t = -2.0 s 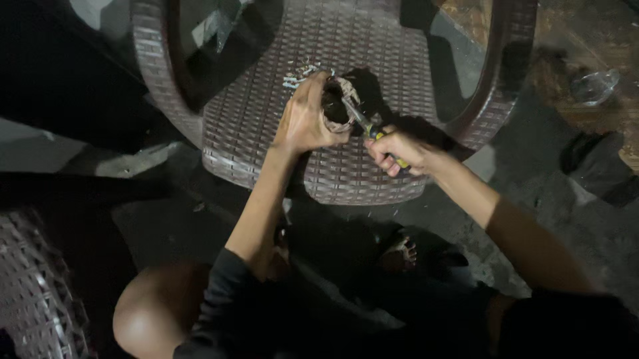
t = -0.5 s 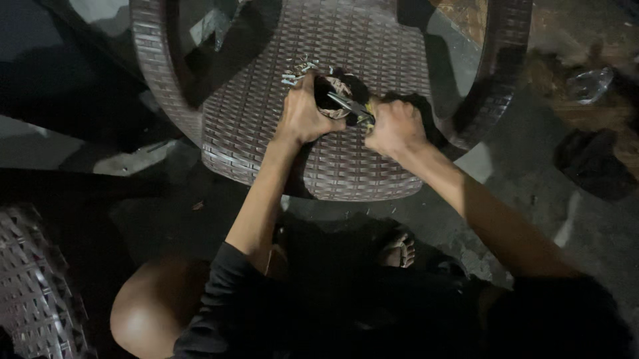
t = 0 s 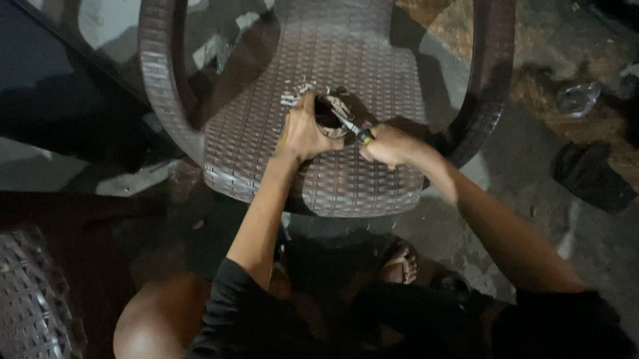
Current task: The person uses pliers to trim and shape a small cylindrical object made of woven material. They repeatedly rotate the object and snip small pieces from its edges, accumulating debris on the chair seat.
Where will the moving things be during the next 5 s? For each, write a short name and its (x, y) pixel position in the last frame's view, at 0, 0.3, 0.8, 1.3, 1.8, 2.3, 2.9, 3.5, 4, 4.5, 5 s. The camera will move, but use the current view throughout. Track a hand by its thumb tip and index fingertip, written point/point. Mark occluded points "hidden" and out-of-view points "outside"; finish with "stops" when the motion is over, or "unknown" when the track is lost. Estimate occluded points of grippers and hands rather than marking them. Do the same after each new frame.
pliers with yellow and black handles: (362, 135) (362, 128) (364, 123) (363, 122) (364, 133) (364, 132) (360, 135) (376, 136) (368, 122) (376, 121) (373, 117)
left hand: (341, 140)/(314, 91) (345, 136)/(318, 86) (346, 131)/(315, 81) (346, 133)/(319, 82) (343, 133)/(323, 82) (341, 144)/(319, 87) (340, 137)/(317, 82) (337, 159)/(328, 95) (344, 142)/(316, 93) (344, 144)/(335, 99) (353, 142)/(328, 91)
right hand: (370, 153)/(373, 145) (373, 140)/(376, 114) (375, 138)/(374, 121) (380, 141)/(376, 123) (371, 155)/(378, 159) (387, 154)/(378, 137) (370, 157)/(373, 155) (384, 150)/(385, 141) (374, 141)/(378, 115) (377, 133)/(379, 105) (374, 131)/(378, 101)

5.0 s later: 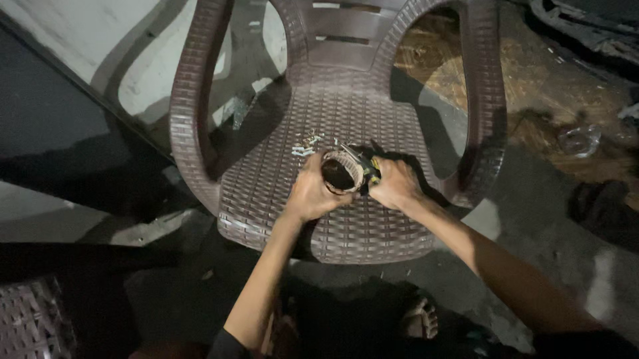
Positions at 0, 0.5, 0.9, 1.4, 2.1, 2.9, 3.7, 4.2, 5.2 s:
small woven cylindrical basket: (341, 174) (336, 175) (333, 172) (328, 177) (332, 185) (334, 180) (335, 189) (332, 181) (328, 194)
pliers with yellow and black handles: (370, 171) (370, 172) (365, 172) (365, 174) (372, 184) (373, 178) (381, 185) (365, 182) (376, 184)
left hand: (353, 196)/(327, 151) (352, 199)/(328, 157) (347, 197)/(315, 150) (346, 198)/(312, 153) (344, 209)/(316, 158) (348, 202)/(318, 158) (343, 210)/(333, 165) (347, 204)/(318, 158) (317, 204)/(333, 170)
right hand: (372, 184)/(375, 156) (370, 184)/(365, 163) (362, 186)/(353, 175) (363, 197)/(368, 193) (379, 206)/(374, 197) (371, 198)/(376, 170) (381, 196)/(378, 165) (362, 200)/(368, 201) (384, 198)/(376, 177)

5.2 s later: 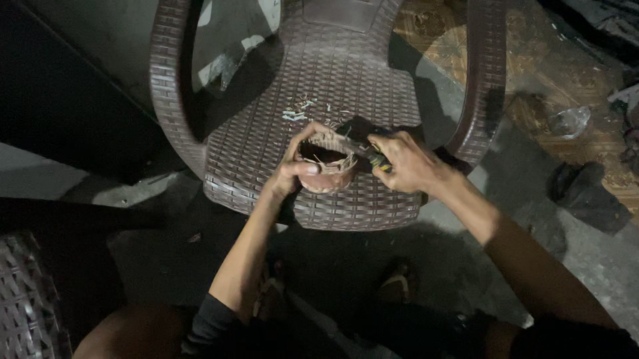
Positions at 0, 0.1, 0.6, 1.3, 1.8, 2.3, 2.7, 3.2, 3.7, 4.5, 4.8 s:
small woven cylindrical basket: (326, 163) (326, 168) (339, 151) (338, 162) (327, 145) (328, 156) (323, 146) stops
left hand: (314, 172)/(333, 138) (311, 173)/(337, 147) (345, 178)/(324, 123) (341, 188)/(339, 140) (345, 171)/(309, 120) (339, 182)/(323, 128) (345, 168)/(308, 118) stops
right hand: (382, 172)/(375, 149) (386, 169)/(380, 152) (367, 177)/(374, 176) (397, 164)/(391, 145) (368, 177)/(371, 173) (380, 161)/(378, 140) (353, 165)/(351, 136) (371, 174)/(363, 172) (364, 177)/(364, 175) (374, 183)/(369, 178) (369, 174)/(373, 175)

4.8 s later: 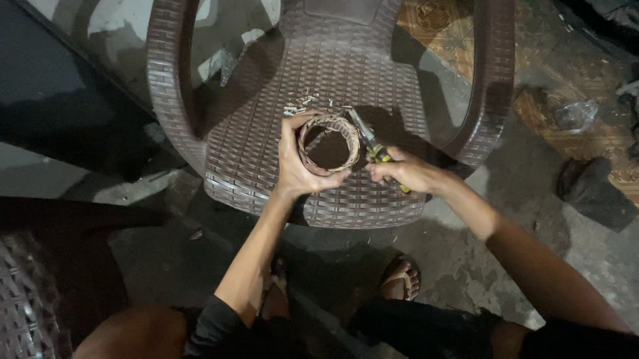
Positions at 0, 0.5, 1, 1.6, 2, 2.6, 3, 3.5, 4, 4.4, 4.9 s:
small woven cylindrical basket: (329, 145) (329, 141) (333, 144) (335, 172) (343, 161) (336, 138) stops
pliers with yellow and black handles: (376, 151) (379, 151) (374, 150) (381, 162) (388, 156) (381, 146) (376, 141) (372, 141) (370, 139) (370, 141) (365, 133)
left hand: (348, 170)/(313, 118) (348, 165)/(313, 117) (350, 169)/(317, 120) (324, 175)/(347, 146) (346, 192)/(344, 134) (352, 163)/(317, 114) (351, 167)/(315, 115) (353, 161)/(314, 120) (351, 165)/(318, 124) (350, 163)/(325, 124) (351, 158)/(322, 115)
right hand: (373, 171)/(377, 172) (377, 173)/(376, 167) (367, 170)/(373, 144) (390, 164)/(375, 147) (401, 159)/(394, 137) (379, 166)/(395, 128) (372, 154)/(383, 131) (368, 160)/(372, 160) (370, 157)/(374, 156) (369, 158)/(371, 158) (362, 146)/(368, 144)

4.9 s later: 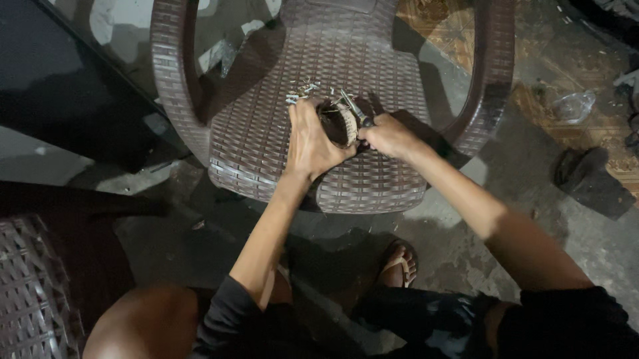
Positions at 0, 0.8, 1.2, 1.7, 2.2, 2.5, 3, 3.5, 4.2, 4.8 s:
small woven cylindrical basket: (336, 126) (342, 125) (343, 136) (339, 131) (340, 131) (344, 133) (341, 155) (340, 130) stops
pliers with yellow and black handles: (365, 121) (376, 119) (385, 130) (381, 124) (383, 125) (386, 128) (384, 146) (378, 125) stops
left hand: (352, 143)/(324, 99) (354, 148)/(331, 99) (353, 158)/(336, 106) (354, 154)/(330, 105) (353, 154)/(330, 105) (357, 159)/(338, 106) (337, 171)/(359, 133) (350, 151)/(341, 100) (355, 157)/(340, 103) (357, 151)/(335, 105)
right hand: (363, 133)/(369, 132) (367, 140)/(374, 133) (376, 159)/(386, 150) (376, 147)/(387, 137) (372, 151)/(386, 136) (385, 154)/(389, 149) (389, 142)/(391, 129) (369, 138)/(372, 122) (383, 147)/(391, 111) (375, 139)/(382, 119)

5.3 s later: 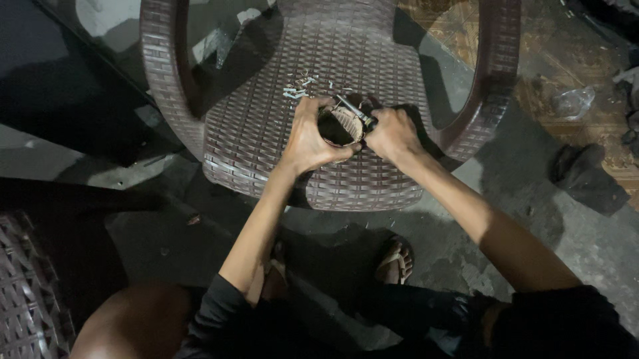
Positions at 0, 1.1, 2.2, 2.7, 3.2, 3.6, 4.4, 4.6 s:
pliers with yellow and black handles: (367, 121) (369, 126) (371, 125) (367, 126) (373, 124) (377, 127) (390, 125) (388, 126)
left hand: (350, 149)/(327, 102) (346, 148)/(334, 114) (345, 147)/(335, 114) (345, 150)/(334, 116) (346, 153)/(336, 108) (349, 155)/(338, 99) (351, 147)/(329, 94) (350, 140)/(322, 90)
right hand: (375, 134)/(374, 115) (373, 139)/(375, 112) (371, 137)/(374, 113) (376, 136)/(376, 129) (371, 151)/(376, 151) (370, 154)/(382, 146) (391, 140)/(397, 111) (387, 137)/(396, 103)

